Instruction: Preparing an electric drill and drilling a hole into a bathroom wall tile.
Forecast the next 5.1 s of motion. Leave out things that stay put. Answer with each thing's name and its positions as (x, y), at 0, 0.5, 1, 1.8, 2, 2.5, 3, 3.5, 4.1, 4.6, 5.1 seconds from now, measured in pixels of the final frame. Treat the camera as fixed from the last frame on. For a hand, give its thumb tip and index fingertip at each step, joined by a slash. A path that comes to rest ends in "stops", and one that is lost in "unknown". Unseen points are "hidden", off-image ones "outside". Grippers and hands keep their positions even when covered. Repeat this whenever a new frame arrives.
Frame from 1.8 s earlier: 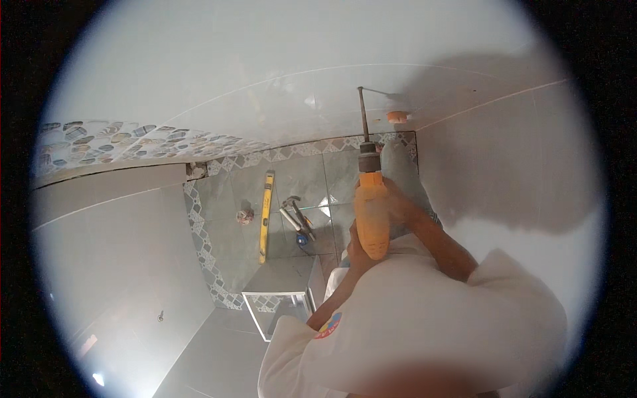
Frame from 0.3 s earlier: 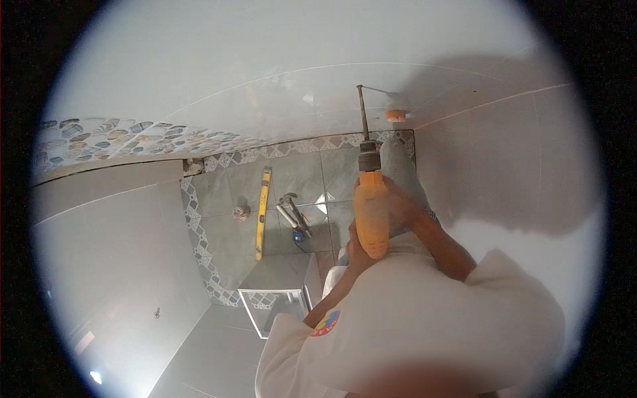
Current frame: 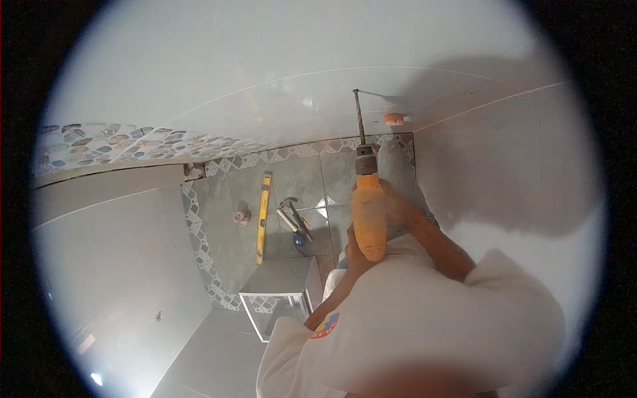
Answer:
left hand: (356, 234)/(361, 222) (382, 237)/(357, 220) (382, 238)/(357, 218) (384, 240)/(357, 219) (391, 239)/(361, 219) (383, 238)/(352, 213) (378, 238)/(346, 215) (376, 234)/(355, 213) (380, 237)/(349, 214) (381, 238)/(353, 213) (380, 235)/(358, 214)

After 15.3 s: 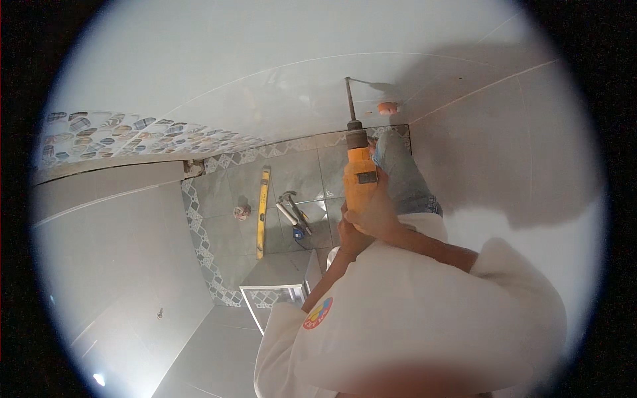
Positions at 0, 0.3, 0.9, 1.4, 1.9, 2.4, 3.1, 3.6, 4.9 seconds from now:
right hand: (348, 211)/(374, 168) (348, 211)/(371, 167) (347, 210)/(372, 168) (349, 210)/(373, 167) (350, 210)/(373, 167) (348, 208)/(372, 165) (348, 209)/(375, 164) (347, 208)/(372, 163) (345, 182)/(351, 161)

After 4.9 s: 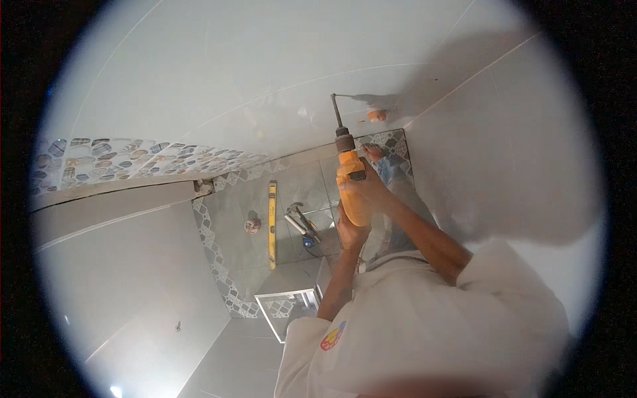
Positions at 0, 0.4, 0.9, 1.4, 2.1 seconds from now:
orange electric drill: (351, 173) (353, 181) (353, 189) (354, 186) (354, 174)
left hand: (367, 213)/(347, 198) (370, 220)/(347, 204) (368, 226)/(346, 212) (372, 225)/(346, 209) (372, 213)/(347, 200)
right hand: (340, 187)/(345, 168) (343, 194)/(348, 175) (344, 204)/(348, 182) (345, 201)/(350, 180) (342, 187)/(347, 167)

